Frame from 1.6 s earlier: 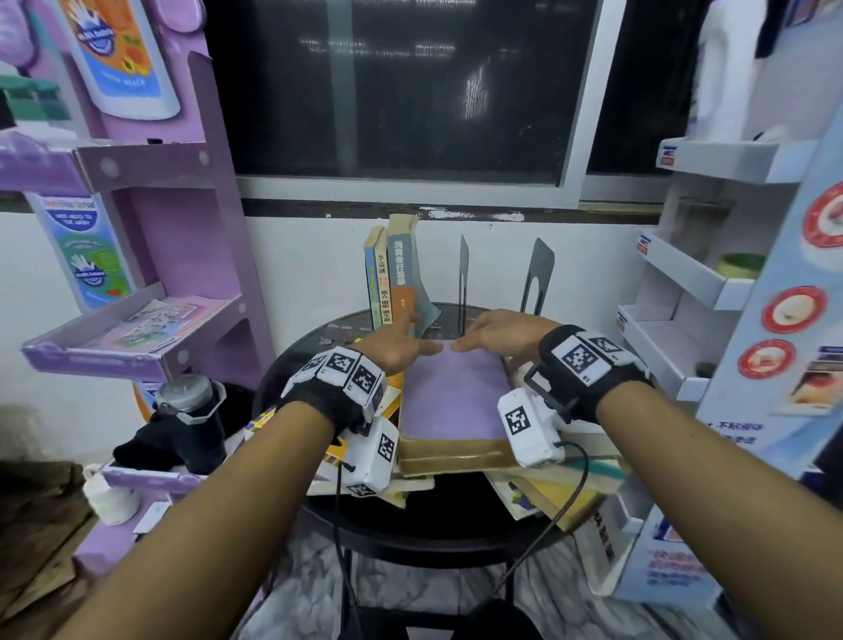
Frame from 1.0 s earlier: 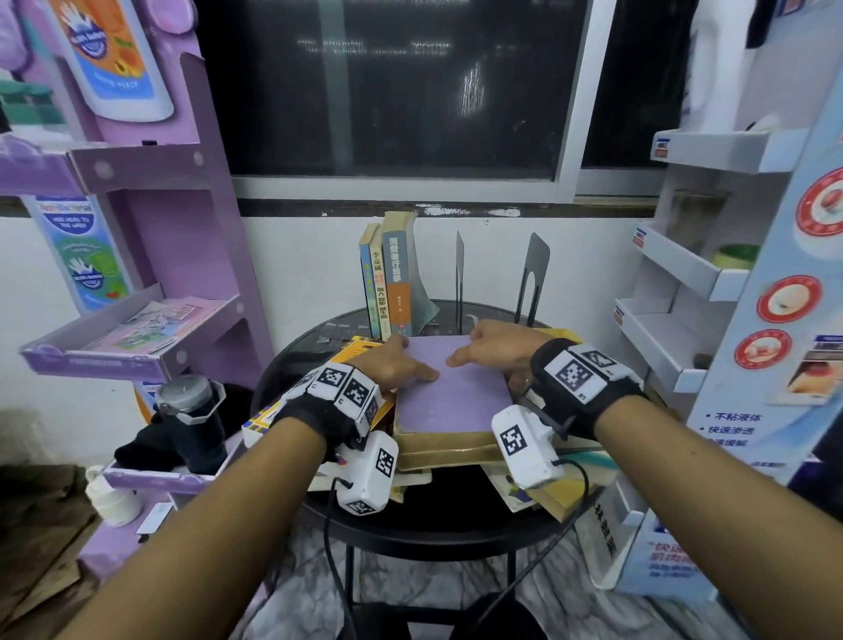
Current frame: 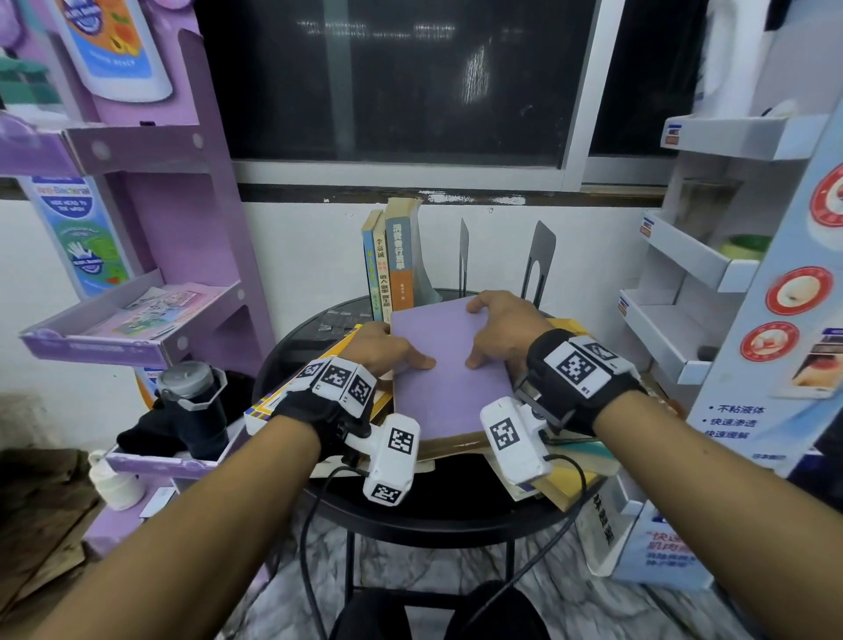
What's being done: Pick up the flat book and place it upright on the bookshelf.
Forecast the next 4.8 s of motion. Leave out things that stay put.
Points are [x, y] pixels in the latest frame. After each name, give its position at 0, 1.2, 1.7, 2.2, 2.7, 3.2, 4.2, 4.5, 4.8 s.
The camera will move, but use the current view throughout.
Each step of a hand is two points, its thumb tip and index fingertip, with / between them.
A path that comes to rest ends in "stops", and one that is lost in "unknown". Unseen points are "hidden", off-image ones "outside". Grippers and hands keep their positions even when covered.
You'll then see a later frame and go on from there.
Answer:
thick purple book with blue spine: [445, 373] [424, 306] [425, 307] [401, 303] [374, 305] [370, 306] [385, 308] [428, 298] [451, 285]
left hand: [429, 365]/[416, 343] [414, 312]/[377, 234] [421, 315]/[379, 233] [391, 305]/[356, 233] [361, 302]/[344, 249] [354, 273]/[347, 240] [357, 243]/[364, 238] [377, 233]/[372, 221] [378, 221]/[372, 207]
right hand: [468, 358]/[473, 304] [449, 312]/[470, 235] [434, 308]/[475, 232] [407, 304]/[446, 246] [381, 287]/[396, 245] [369, 290]/[378, 234] [383, 285]/[392, 227] [426, 268]/[434, 227] [447, 252]/[461, 230]

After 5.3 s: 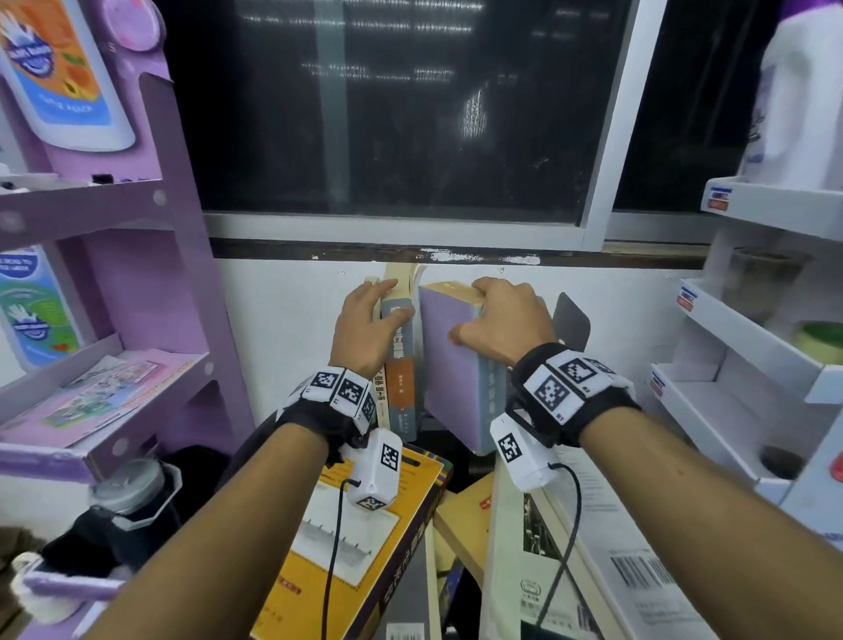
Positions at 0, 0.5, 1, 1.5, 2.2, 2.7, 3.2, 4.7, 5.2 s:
thick purple book with blue spine: [461, 369] [431, 366] [425, 376] [422, 376] [417, 372] [419, 371] [421, 373] [507, 438] [507, 438]
white book with yellow and gray painting cover: [639, 528] [639, 528] [639, 528] [639, 528] [639, 528] [639, 528] [639, 528] [601, 499] [592, 495]
left hand: [409, 306]/[397, 280] [403, 312]/[400, 289] [403, 312]/[397, 289] [403, 314]/[399, 290] [402, 313]/[399, 288] [402, 315]/[397, 288] [402, 323]/[396, 289] [588, 454]/[540, 415] [587, 477]/[517, 420]
right hand: [459, 332]/[472, 314] [432, 335]/[448, 314] [410, 344]/[440, 323] [405, 381]/[427, 325] [398, 373]/[422, 316] [406, 379]/[422, 321] [406, 379]/[427, 310] [626, 484]/[630, 455] [660, 530]/[662, 483]

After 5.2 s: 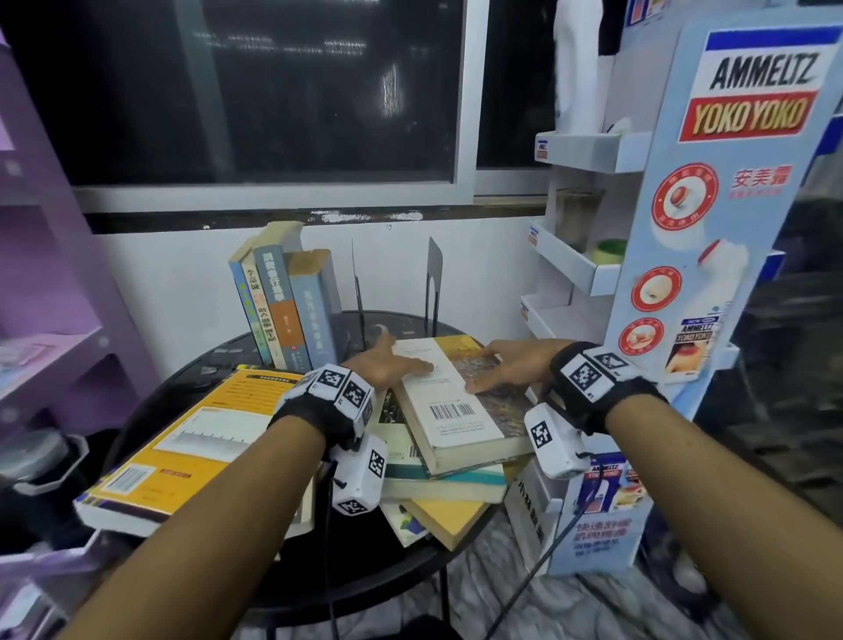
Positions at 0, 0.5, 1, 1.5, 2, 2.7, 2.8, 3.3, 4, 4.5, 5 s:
white book with yellow and gray painting cover: [461, 396] [462, 398] [456, 389] [439, 345] [416, 324] [414, 332] [412, 334] [395, 340] [374, 347] [369, 342] [360, 305]
left hand: [430, 366]/[386, 338] [428, 374]/[392, 341] [426, 370]/[389, 327] [411, 327]/[377, 256] [402, 295]/[359, 221] [392, 296]/[362, 254] [386, 299]/[362, 253] [368, 291]/[352, 248] [343, 296]/[330, 249] [269, 265]/[253, 235] [290, 262]/[278, 231]
right hand: [469, 385]/[485, 362] [472, 393]/[478, 370] [465, 390]/[474, 341] [433, 367]/[462, 290] [416, 357]/[471, 255] [426, 291]/[440, 241] [422, 295]/[435, 246] [389, 292]/[395, 245] [348, 301]/[360, 231] [347, 280]/[368, 227] [338, 256]/[356, 210]

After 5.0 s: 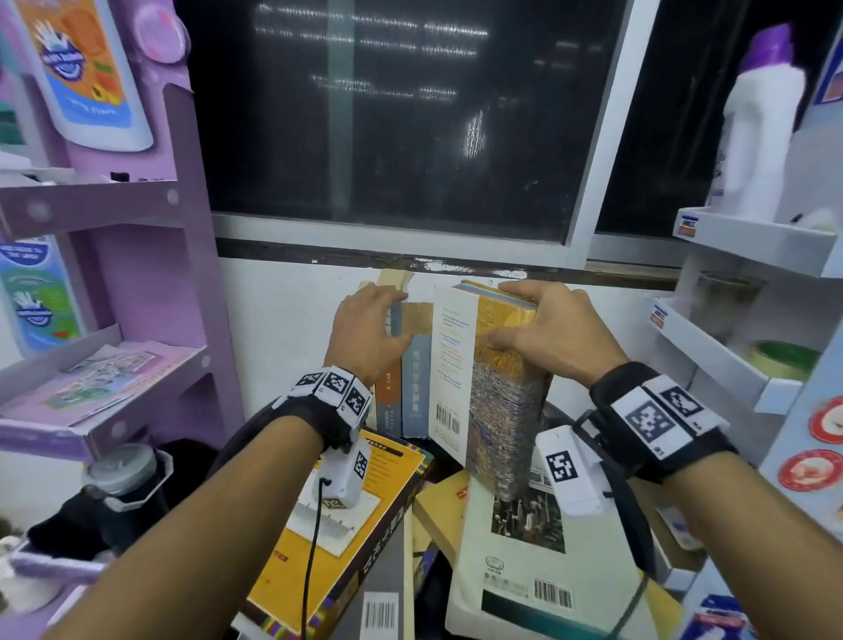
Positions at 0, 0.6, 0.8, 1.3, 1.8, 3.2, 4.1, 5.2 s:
white book with yellow and gray painting cover: [485, 385] [473, 353] [472, 351] [465, 346] [450, 352] [448, 363] [445, 357] [441, 358]
left hand: [411, 323]/[403, 289] [427, 340]/[432, 318] [418, 340]/[428, 321] [419, 342]/[429, 321] [412, 342]/[399, 282] [414, 343]/[395, 290] stops
right hand: [480, 335]/[499, 283] [473, 319]/[490, 275] [477, 314]/[493, 273] [465, 308]/[485, 268] [452, 311]/[466, 296] [433, 374]/[439, 302] stops

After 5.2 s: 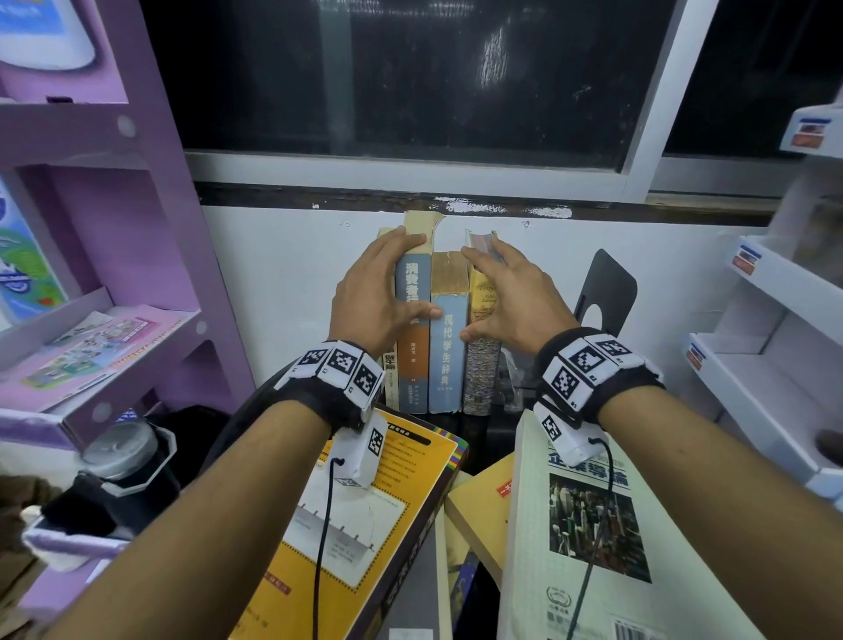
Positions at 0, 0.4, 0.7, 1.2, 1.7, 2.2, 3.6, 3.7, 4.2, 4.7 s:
bright yellow book with dark spine: [353, 521] [353, 521] [353, 521] [353, 521] [337, 516] [335, 512] [299, 491] [300, 484] [344, 432] [347, 453]
left hand: [445, 307]/[420, 236] [443, 306]/[417, 238] [429, 309]/[409, 239] [374, 362]/[354, 301] [344, 464]/[318, 411] [323, 492]/[295, 436] [278, 483]/[251, 398] [274, 477]/[249, 383] [322, 441]/[275, 326] [312, 358]/[276, 308]
right hand: [461, 338]/[468, 247] [458, 329]/[468, 246] [463, 325]/[468, 248] [447, 356]/[472, 280] [380, 455]/[441, 410] [382, 476]/[437, 442] [338, 444]/[412, 370] [346, 424]/[418, 353] [382, 387]/[437, 266] [384, 363]/[419, 283]

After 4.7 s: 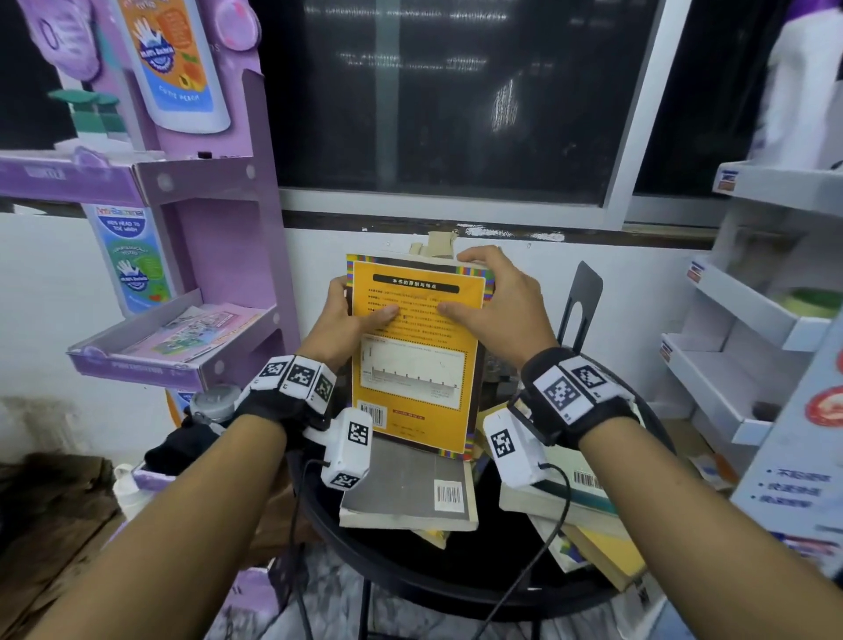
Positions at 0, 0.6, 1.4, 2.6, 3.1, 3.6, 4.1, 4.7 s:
bright yellow book with dark spine: [415, 356] [404, 364] [460, 332] [573, 287] [544, 283] [527, 294] [518, 300] [516, 300]
left hand: [391, 308]/[366, 281] [382, 316]/[366, 287] [412, 255]/[405, 235] [515, 265]/[504, 245] [512, 269]/[508, 249] [514, 274]/[507, 252] [516, 302]/[502, 257] [513, 301]/[501, 257]
right hand: [439, 302]/[459, 260] [421, 314]/[414, 259] [484, 262]/[482, 219] [579, 232]/[601, 204] [550, 231]/[562, 224] [525, 258]/[532, 251] [513, 243]/[518, 243] [503, 241]/[516, 239]

